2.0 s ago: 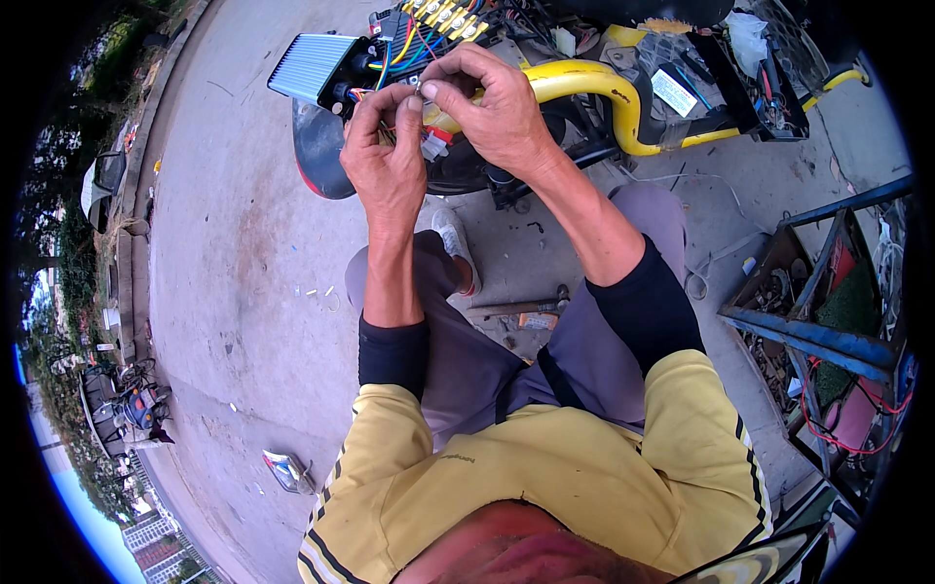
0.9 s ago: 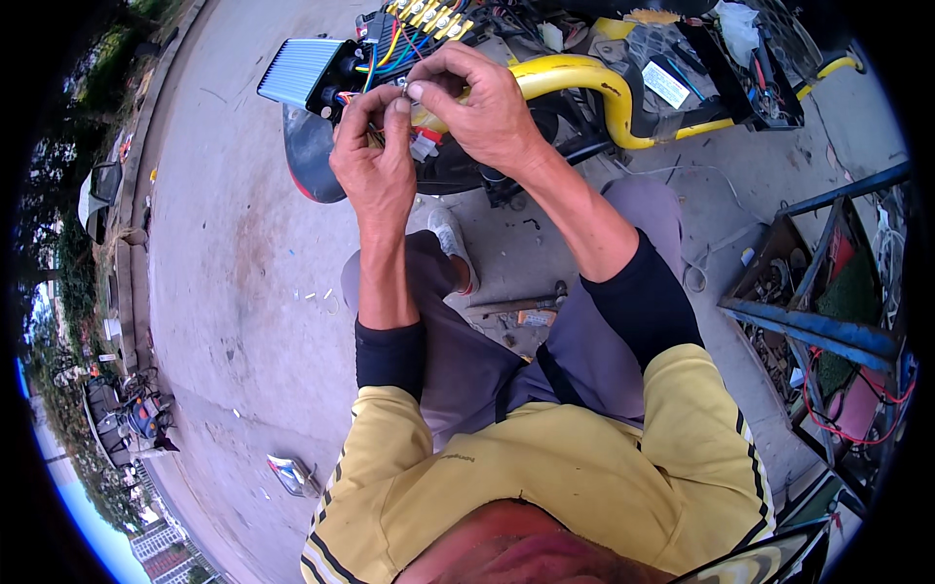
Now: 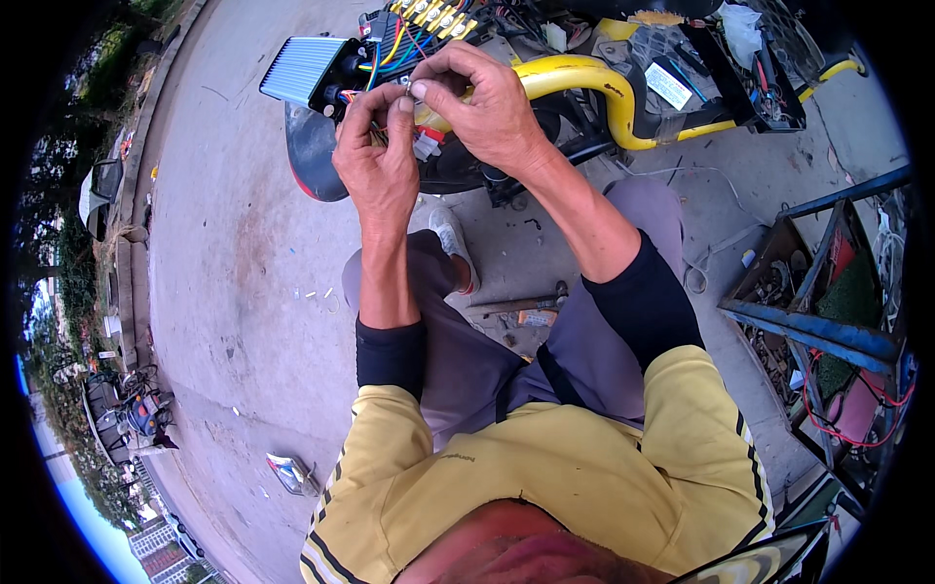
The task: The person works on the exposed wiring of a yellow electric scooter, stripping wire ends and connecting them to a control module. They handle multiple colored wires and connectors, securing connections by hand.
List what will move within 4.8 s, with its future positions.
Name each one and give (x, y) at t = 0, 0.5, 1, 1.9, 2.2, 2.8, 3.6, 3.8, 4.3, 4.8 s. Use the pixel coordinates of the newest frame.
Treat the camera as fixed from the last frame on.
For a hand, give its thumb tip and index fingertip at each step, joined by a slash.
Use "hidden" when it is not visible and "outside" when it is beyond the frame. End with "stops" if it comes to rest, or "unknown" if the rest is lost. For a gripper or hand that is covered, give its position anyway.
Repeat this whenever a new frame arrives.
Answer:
left hand: (405, 102)/(400, 89) (406, 101)/(403, 95) (404, 102)/(400, 91) (405, 103)/(401, 91) (404, 104)/(399, 91) (405, 101)/(400, 93) (382, 93)/(376, 85) (371, 93)/(361, 82) (367, 74)/(364, 66) (396, 95)/(392, 81)
right hand: (417, 88)/(419, 81) (418, 90)/(420, 81) (419, 89)/(422, 81) (418, 90)/(419, 81) (418, 90)/(419, 81) (418, 90)/(419, 81) (426, 70)/(428, 61) (426, 69)/(429, 60) (429, 66)/(431, 58) (435, 76)/(437, 69)

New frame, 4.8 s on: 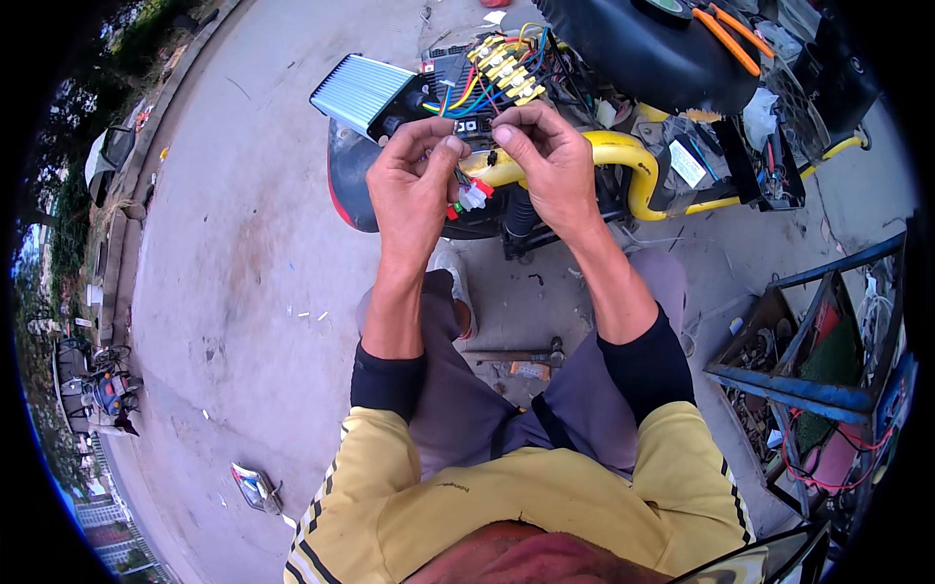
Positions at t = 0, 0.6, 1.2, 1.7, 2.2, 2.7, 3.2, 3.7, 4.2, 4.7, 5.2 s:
left hand: (455, 141)/(452, 127) (465, 143)/(462, 135) (470, 144)/(467, 137) (472, 146)/(468, 137) (469, 139)/(469, 139) (468, 140)/(469, 141) (458, 145)/(461, 146) (462, 143)/(461, 136) (466, 150)/(461, 150) (470, 166)/(461, 157) (467, 159)/(458, 153)
right hand: (494, 132)/(496, 124) (487, 142)/(489, 134) (485, 144)/(485, 133) (485, 144)/(485, 134) (479, 146)/(478, 125) (482, 142)/(481, 127) (480, 148)/(479, 139) (486, 143)/(487, 133) (486, 146)/(485, 135) stops

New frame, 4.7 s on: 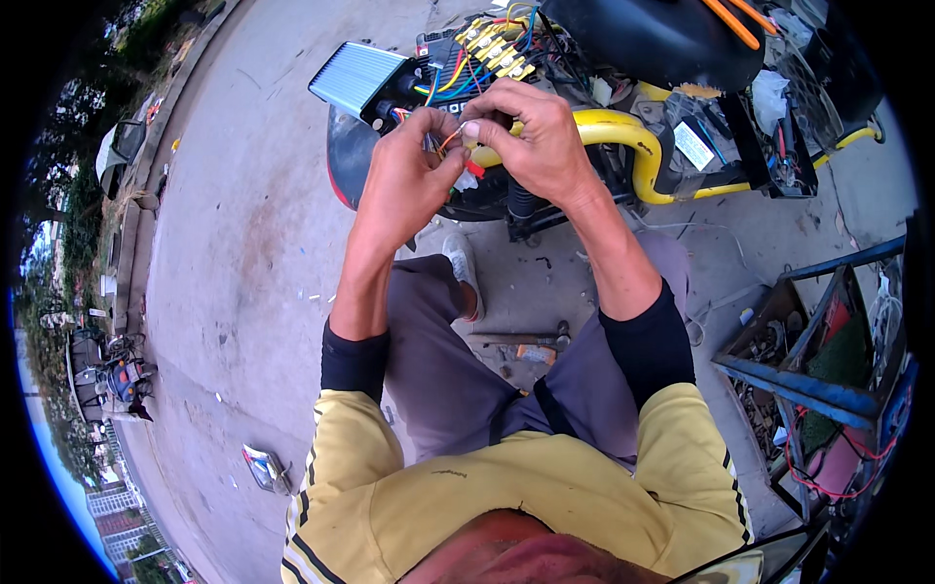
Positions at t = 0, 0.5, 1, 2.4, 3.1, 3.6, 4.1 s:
left hand: (463, 146)/(454, 137) (459, 139)/(450, 133) (449, 129)/(449, 130) (456, 114)/(452, 119) (458, 129)/(448, 123) (453, 127)/(442, 127) (454, 141)/(440, 130)

